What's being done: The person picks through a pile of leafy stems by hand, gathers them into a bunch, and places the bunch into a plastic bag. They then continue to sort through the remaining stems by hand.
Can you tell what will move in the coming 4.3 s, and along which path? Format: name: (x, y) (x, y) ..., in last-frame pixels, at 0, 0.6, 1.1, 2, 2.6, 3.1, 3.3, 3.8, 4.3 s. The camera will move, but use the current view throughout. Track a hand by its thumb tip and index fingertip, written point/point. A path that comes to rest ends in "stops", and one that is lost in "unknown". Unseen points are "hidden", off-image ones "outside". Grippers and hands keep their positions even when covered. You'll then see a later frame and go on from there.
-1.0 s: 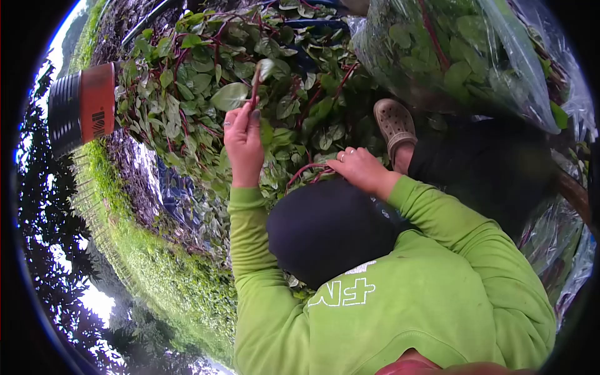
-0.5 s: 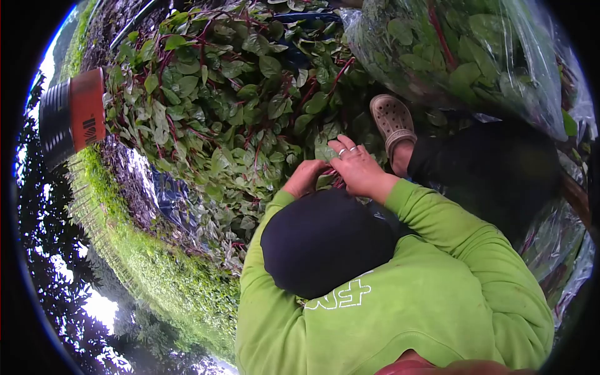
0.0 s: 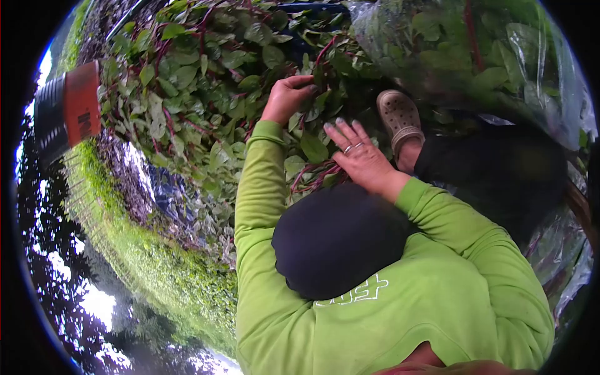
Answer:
bunch of red-stemmed leafy greens: (328, 171) (336, 176) (339, 164) (328, 175) (331, 174) (325, 177) (325, 174) (330, 170) (322, 179)
left hand: (314, 88)/(315, 78) (318, 163)/(322, 171) (316, 91)/(315, 83) (303, 120)/(302, 111) (319, 149)/(325, 144) (299, 121)/(303, 100) (304, 108)/(308, 95) (313, 146)/(315, 146) (294, 144)/(285, 121)
right hand: (343, 162)/(341, 159) (354, 181)/(344, 170) (363, 170)/(348, 154) (349, 176)/(342, 166) (343, 175)/(339, 162) (348, 181)/(325, 165) (349, 175)/(323, 155) (351, 174)/(342, 162) (345, 177)/(331, 165)

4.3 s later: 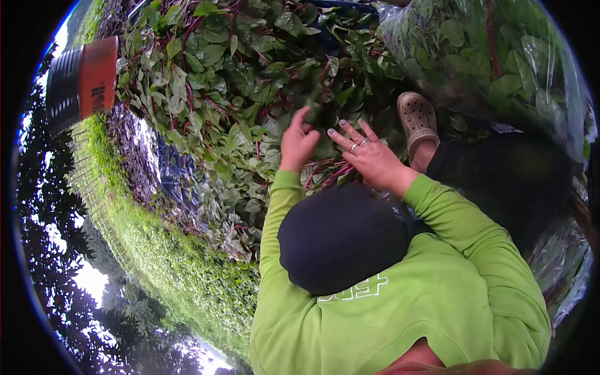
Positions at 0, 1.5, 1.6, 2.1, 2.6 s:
left hand: (314, 133)/(308, 110) (322, 133)/(320, 128) (287, 109)/(287, 105) (336, 150)/(337, 144) (318, 112)/(322, 102)
right hand: (362, 170)/(350, 157) (366, 172)/(355, 157) (363, 172)/(352, 158) (357, 172)/(345, 157) (364, 175)/(334, 153)

